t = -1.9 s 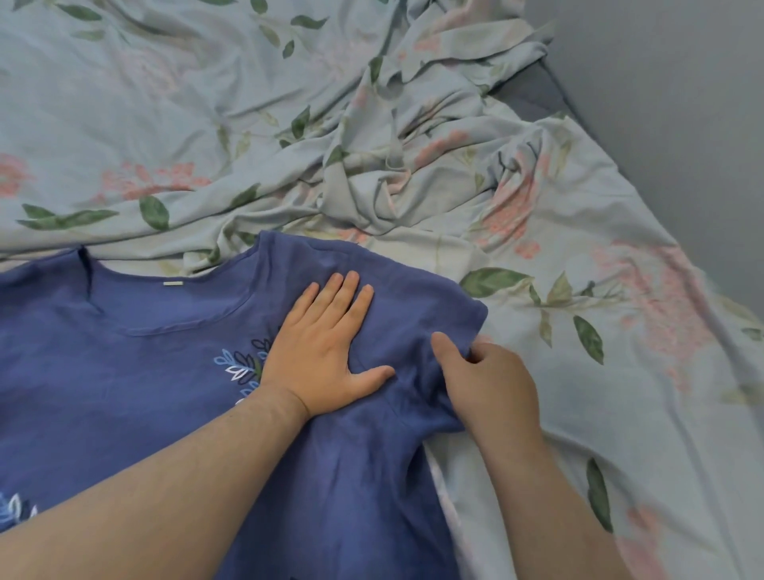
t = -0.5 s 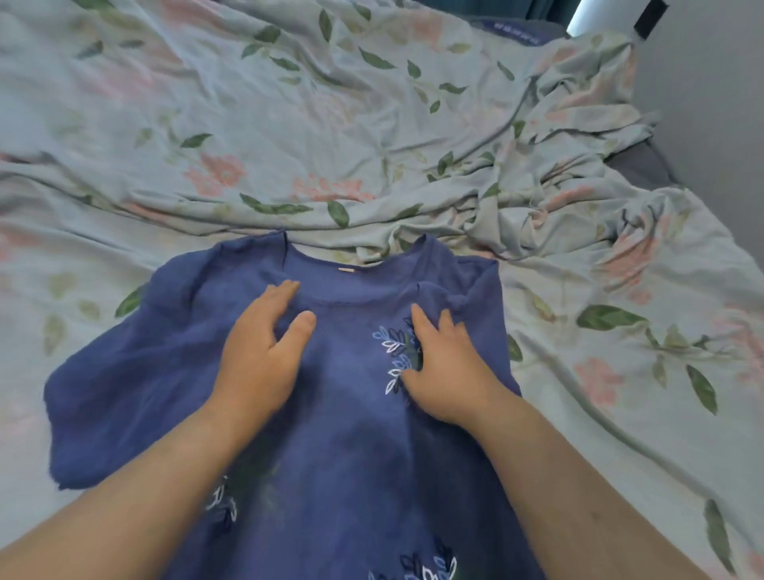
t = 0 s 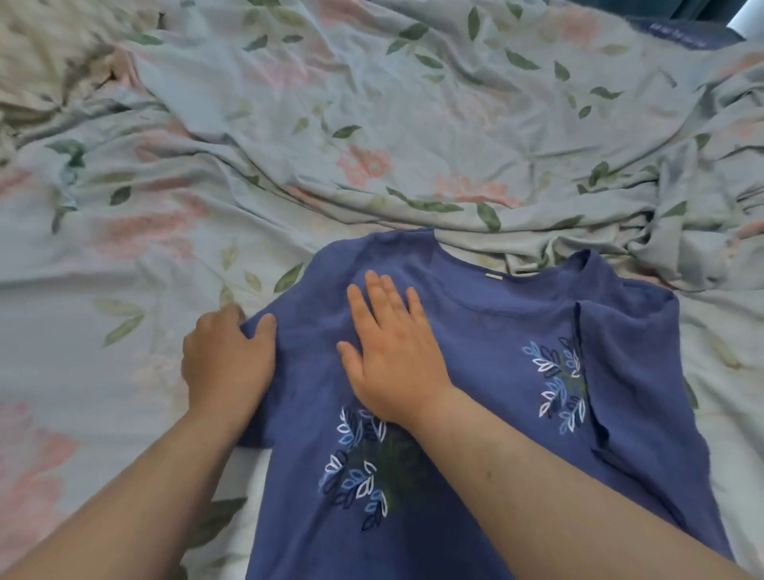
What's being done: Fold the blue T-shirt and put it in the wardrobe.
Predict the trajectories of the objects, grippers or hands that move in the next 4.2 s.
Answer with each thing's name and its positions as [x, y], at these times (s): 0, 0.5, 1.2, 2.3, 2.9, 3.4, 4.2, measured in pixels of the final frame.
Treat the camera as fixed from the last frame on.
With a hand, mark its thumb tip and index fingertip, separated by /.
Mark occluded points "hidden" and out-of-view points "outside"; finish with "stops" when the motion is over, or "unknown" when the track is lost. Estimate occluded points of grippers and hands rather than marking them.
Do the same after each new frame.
blue embroidered T-shirt: [448, 514] [421, 485] [419, 484] [467, 531] outside outside outside
left hand: [267, 317]/[247, 343] [239, 310]/[238, 301] [274, 326]/[252, 341] [428, 367]/[397, 304] outside outside outside
right hand: [343, 340]/[357, 283] [345, 336]/[368, 283] [345, 338]/[370, 288] [571, 447]/[557, 414] outside outside outside

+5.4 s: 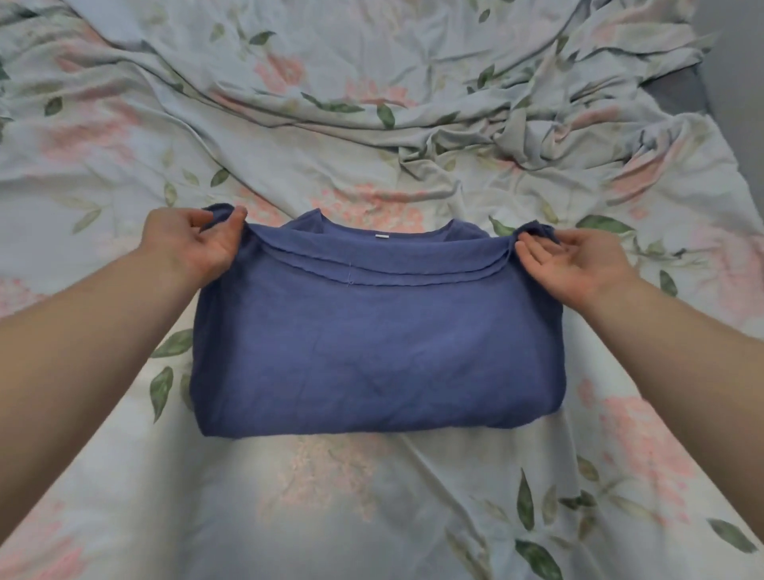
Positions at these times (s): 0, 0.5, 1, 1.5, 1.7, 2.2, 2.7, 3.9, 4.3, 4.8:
blue embroidered T-shirt: [380, 335] [376, 333] [378, 331] [392, 330] [402, 350] [412, 349] [451, 186] hidden hidden [356, 398]
left hand: [218, 221]/[235, 220] [213, 389]/[210, 392] [225, 411]/[229, 406] [385, 349]/[379, 316] [474, 290]/[476, 235] [496, 281]/[483, 267] [455, 3]/outside unknown
right hand: [547, 241]/[531, 233] [534, 381]/[534, 386] [510, 388]/[520, 385] [499, 396]/[496, 389] [495, 396]/[494, 385] [512, 396]/[516, 375] [627, 177]/[618, 165] unknown

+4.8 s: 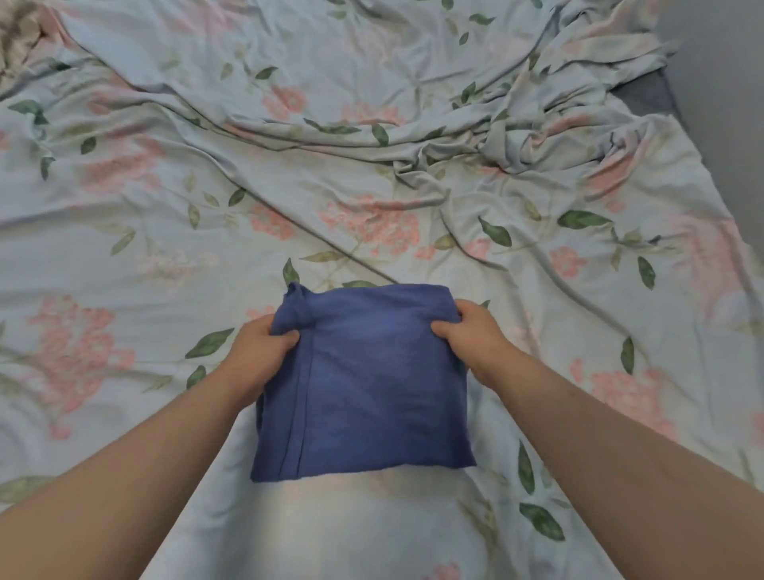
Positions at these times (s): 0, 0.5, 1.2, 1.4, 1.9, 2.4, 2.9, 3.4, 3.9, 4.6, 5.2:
blue embroidered T-shirt: [368, 383] [365, 377] [369, 492] [367, 458] [366, 431] [360, 419] [78, 363] hidden hidden hidden hidden
left hand: [294, 338]/[306, 325] [306, 434]/[285, 438] [271, 578]/[270, 574] [267, 462]/[275, 455] [280, 419]/[264, 439] [296, 427]/[293, 410] outside unknown
right hand: [436, 330]/[428, 319] [440, 423]/[446, 429] [466, 557]/[467, 528] [463, 470]/[457, 464] [452, 417]/[460, 432] [427, 414]/[431, 401] [298, 314]/[307, 262] unknown

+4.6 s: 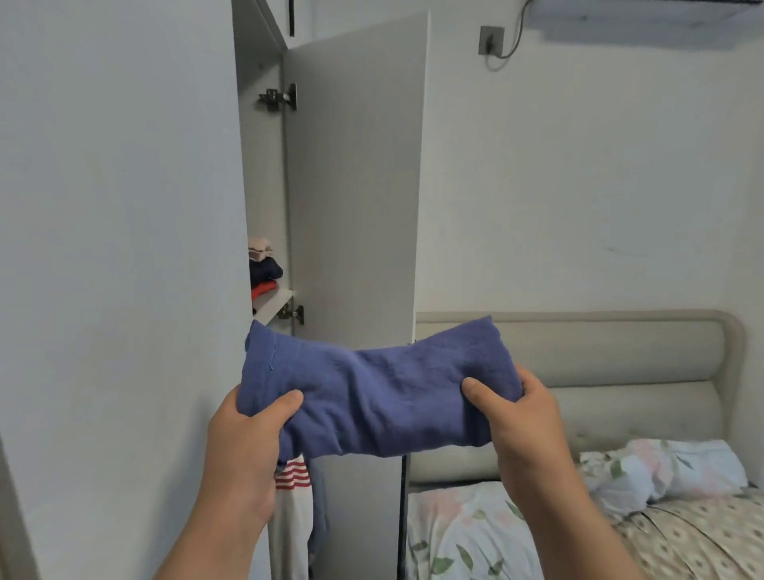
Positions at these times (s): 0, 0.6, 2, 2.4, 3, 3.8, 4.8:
blue embroidered T-shirt: [380, 395] [355, 316] [246, 204] [235, 230] [234, 236] [232, 233] [239, 243]
left hand: [296, 392]/[286, 379] [304, 322]/[295, 311] [233, 205]/[211, 196] [215, 233]/[217, 234] [236, 224]/[219, 202] [241, 235]/[213, 220] [260, 264]/[235, 248]
right hand: [465, 384]/[469, 375] [405, 310]/[406, 300] [276, 198]/[276, 190] [267, 226]/[271, 232] [246, 217]/[240, 226] [243, 223]/[237, 218] [275, 259]/[275, 242]

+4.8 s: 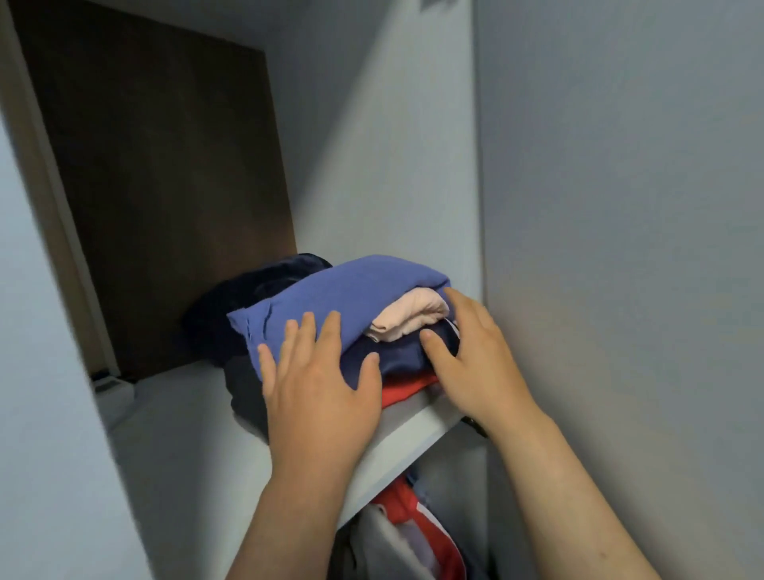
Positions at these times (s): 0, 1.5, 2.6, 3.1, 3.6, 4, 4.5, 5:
white wardrobe door with black handle: [633, 287] [633, 287] outside outside outside outside outside outside
left hand: [370, 352]/[331, 312] outside outside outside outside outside outside outside
right hand: [426, 332]/[439, 289] outside outside outside outside outside outside outside

